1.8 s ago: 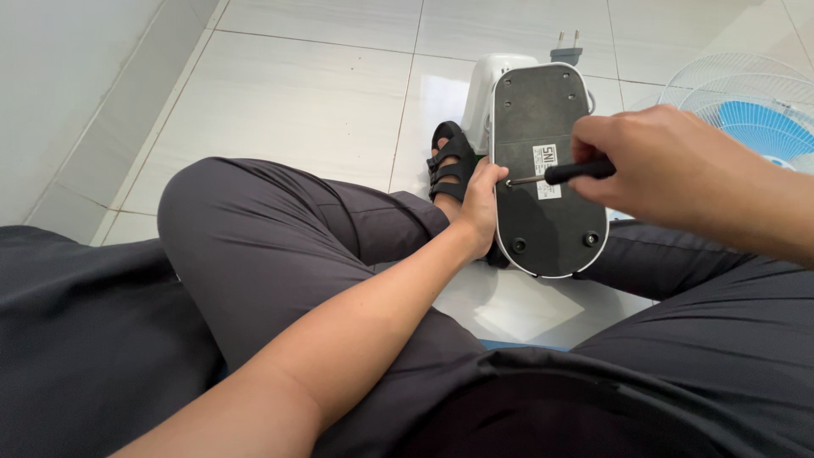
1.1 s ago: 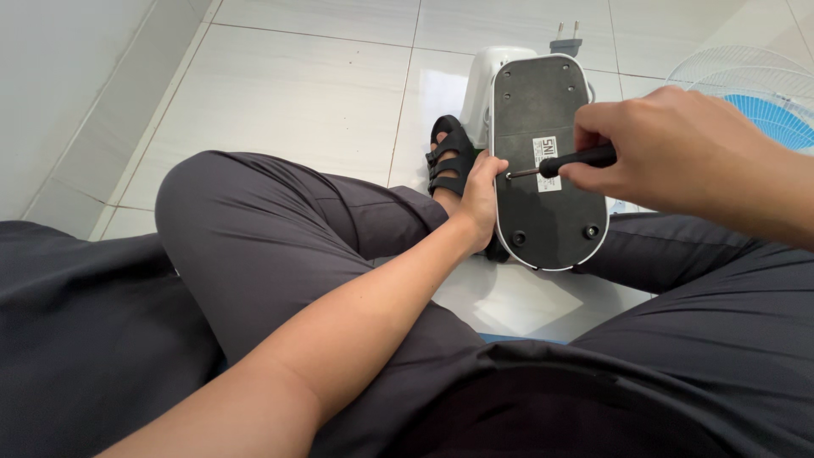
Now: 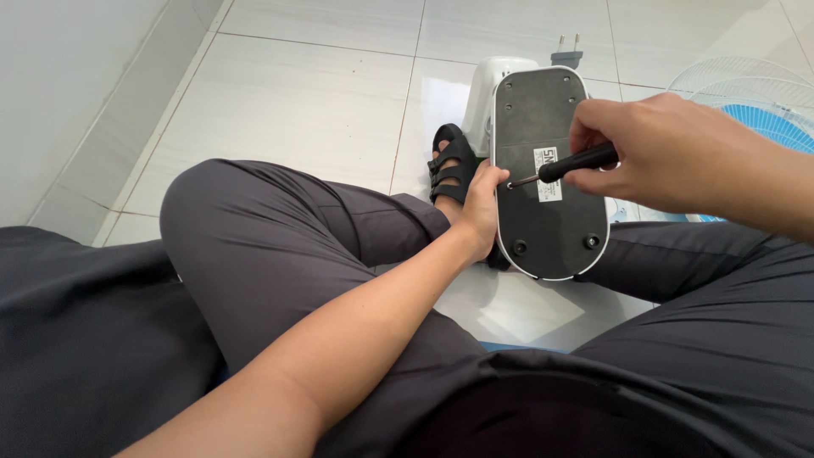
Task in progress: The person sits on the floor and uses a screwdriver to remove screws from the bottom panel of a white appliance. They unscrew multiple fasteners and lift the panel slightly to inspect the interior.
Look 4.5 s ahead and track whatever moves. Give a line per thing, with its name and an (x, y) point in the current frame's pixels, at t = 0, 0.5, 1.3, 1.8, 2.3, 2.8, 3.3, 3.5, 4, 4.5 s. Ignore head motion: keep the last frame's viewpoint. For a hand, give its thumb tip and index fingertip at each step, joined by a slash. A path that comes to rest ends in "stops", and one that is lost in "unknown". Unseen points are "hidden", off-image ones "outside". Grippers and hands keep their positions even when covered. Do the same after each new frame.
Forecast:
black-handled screwdriver: (563, 167) (564, 162) (562, 152) (561, 156) (562, 153) (529, 177) (513, 184) (515, 184) (540, 185) (555, 190)
left hand: (502, 169)/(517, 162) (503, 170)/(517, 160) (505, 171)/(518, 165) (502, 173)/(516, 163) (502, 174)/(515, 164) (505, 170)/(517, 160) (486, 158)/(500, 156) (484, 160)/(501, 159) (494, 163)/(509, 162) (495, 169)/(510, 163)
right hand: (561, 183)/(581, 152) (580, 176)/(582, 128) (570, 159)/(586, 120) (563, 163)/(604, 138) (572, 157)/(595, 139) (582, 176)/(590, 168) (575, 206)/(569, 195) (560, 205)/(567, 205) (553, 191)/(573, 181) (566, 198)/(582, 192)

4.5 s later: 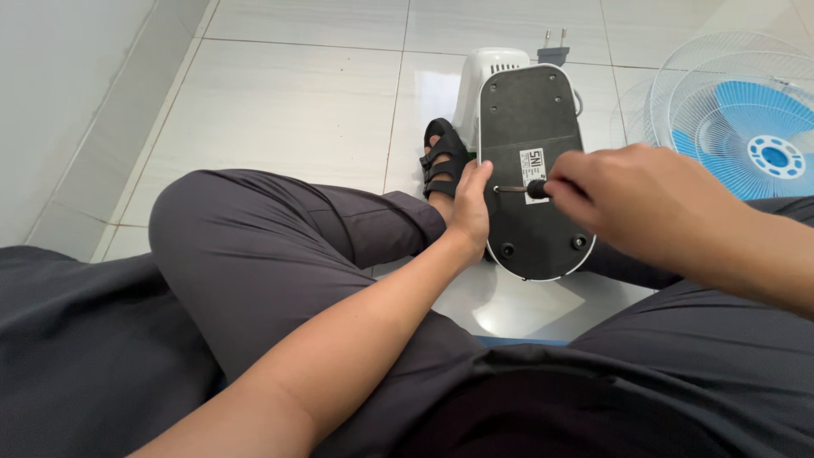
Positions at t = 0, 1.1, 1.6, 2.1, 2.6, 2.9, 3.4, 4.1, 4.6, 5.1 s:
white fan body with black bottom panel: (534, 174) (533, 175) (532, 176) (532, 173) (532, 173) (532, 174) (532, 176) (528, 175) (516, 171) (508, 174)
black-handled screwdriver: (541, 188) (556, 190) (556, 175) (561, 170) (563, 171) (560, 173) (560, 167) (538, 253) (611, 247) (613, 227)
small silver screw: (496, 188) (497, 190) (497, 191) (497, 189) (496, 189) (497, 189) (496, 191) (491, 188) (477, 184) (470, 187)
left hand: (484, 165)/(500, 157) (491, 189)/(502, 164) (491, 185)/(502, 164) (492, 189)/(501, 165) (489, 187)/(501, 160) (490, 186)/(503, 160) (490, 186)/(501, 161) (480, 183)/(495, 160) (468, 178)/(485, 154) (470, 163)/(479, 151)
right hand: (551, 196)/(567, 189) (563, 207)/(563, 163) (565, 156)/(584, 151) (589, 172)/(596, 158) (586, 168)/(594, 165) (583, 173)/(601, 146) (583, 154)/(599, 149) (551, 259)/(533, 253) (623, 234)/(583, 228) (618, 194)/(601, 199)

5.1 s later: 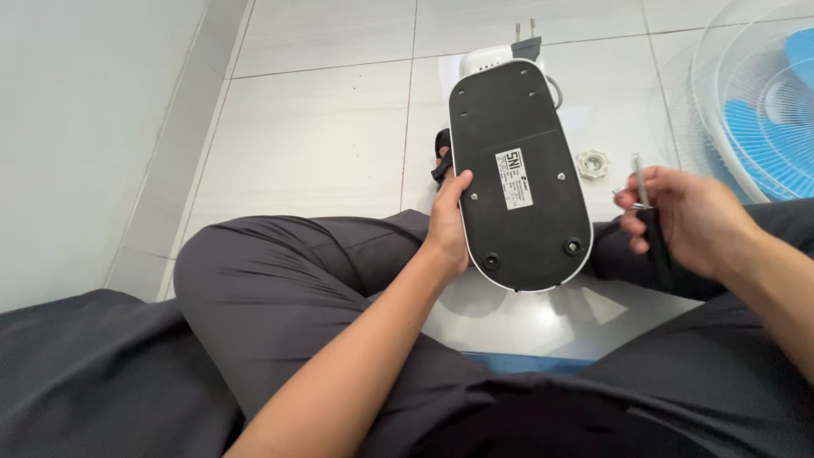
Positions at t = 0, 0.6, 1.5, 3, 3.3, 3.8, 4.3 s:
white fan body with black bottom panel: (514, 177) (489, 174) (486, 181) (515, 170) (521, 176) (514, 181) (514, 185)
black-handled screwdriver: (649, 219) (631, 228) hidden (634, 267) (640, 269) (632, 229) (612, 143)
small silver screw: (474, 196) (450, 196) (446, 200) (473, 188) (480, 193) (472, 197) (471, 201)
left hand: (467, 172)/(482, 155) (443, 171)/(454, 156) (438, 174)/(451, 161) (458, 166)/(500, 170) (501, 234)/(477, 177) (491, 240)/(476, 188) (490, 242)/(476, 193)
right hand: (651, 180)/(630, 188) (594, 184)/(594, 189) (557, 190)/(576, 201) (592, 200)/(586, 217) (598, 203)/(590, 220) (605, 149)/(602, 160) (578, 89)/(570, 97)

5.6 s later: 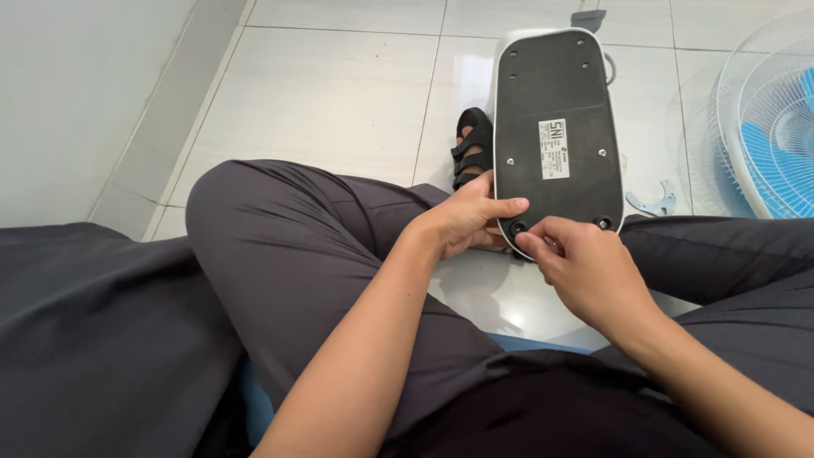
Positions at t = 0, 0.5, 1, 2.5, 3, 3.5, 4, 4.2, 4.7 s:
black-handled screwdriver: hidden hidden hidden (550, 215) (625, 329) (572, 280) (571, 280) (573, 280) (577, 252)
right hand: (518, 238)/(530, 257) (517, 230)/(533, 239) (521, 227)/(540, 230) (520, 228)/(550, 230) (607, 286)/(599, 286) (565, 300)/(566, 268) (560, 298)/(562, 261) (562, 298)/(565, 262) (598, 277)/(593, 245)

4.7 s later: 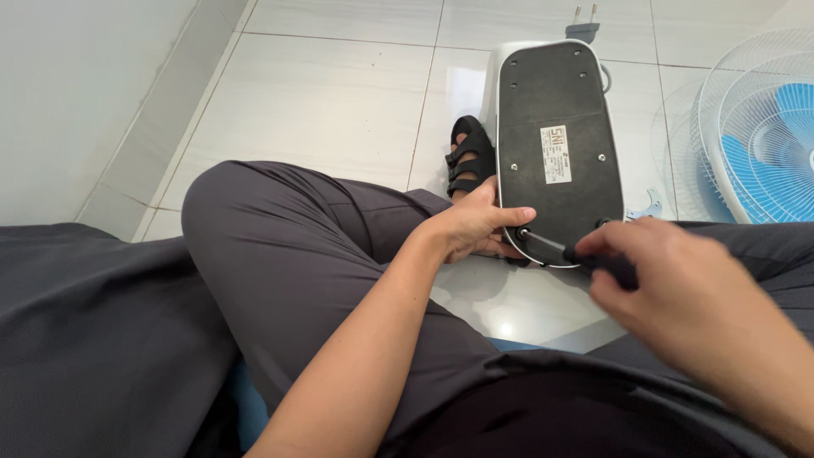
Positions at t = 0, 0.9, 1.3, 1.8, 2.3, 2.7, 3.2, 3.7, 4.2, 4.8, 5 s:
white fan body with black bottom panel: (557, 154) (558, 154) (559, 153) (559, 155) (563, 156) (563, 155) (562, 162) (561, 164) (558, 183) (544, 179) (546, 178)
black-handled screwdriver: (579, 257) (569, 223) (571, 227) (571, 227) (589, 225) (565, 236) (583, 229) (579, 231) (574, 231) (557, 267) (573, 269)
small silver screw: (514, 167) (516, 168) (519, 167) (518, 168) (521, 169) (521, 169) (522, 174) (520, 178) (514, 183) (507, 189) (505, 191)
left hand: (535, 213)/(522, 178) (537, 219)/(523, 182) (527, 229)/(530, 178) (526, 229)/(523, 179) (530, 230)/(528, 178) (530, 231)/(525, 178) (527, 237)/(526, 179) (526, 236)/(525, 188) (512, 180)/(525, 198) (498, 176)/(515, 189) (490, 182)/(500, 190)
right hand: (600, 281)/(595, 250) (576, 201)/(610, 200) (573, 245)/(568, 225) (550, 243)/(546, 220) (564, 235)/(579, 224) (567, 259)/(567, 228) (556, 231)/(563, 227) (577, 245)/(571, 221) (552, 242)/(565, 223) (562, 285)/(563, 264) (587, 292)/(593, 269)

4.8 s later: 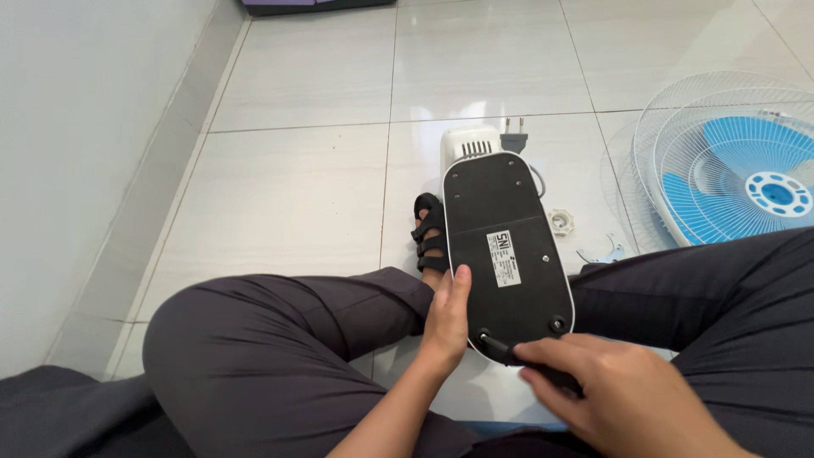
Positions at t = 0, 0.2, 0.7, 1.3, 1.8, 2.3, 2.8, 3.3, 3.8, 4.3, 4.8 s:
black-handled screwdriver: (524, 359) (540, 354) (525, 363) (520, 367) (524, 378) (521, 381) (518, 381) stops
left hand: (459, 265)/(479, 264) (453, 265)/(466, 262) (451, 264)/(479, 260) (453, 270)/(478, 283) stops
right hand: (530, 380)/(529, 353) (555, 381)/(559, 352) (547, 383)/(556, 372) (512, 370)/(539, 395) (507, 372)/(515, 385) (505, 363)/(509, 380) (515, 356)/(510, 382) (513, 353)/(506, 382) (500, 358)/(505, 379) (509, 356)/(495, 372) (505, 352)/(496, 373)

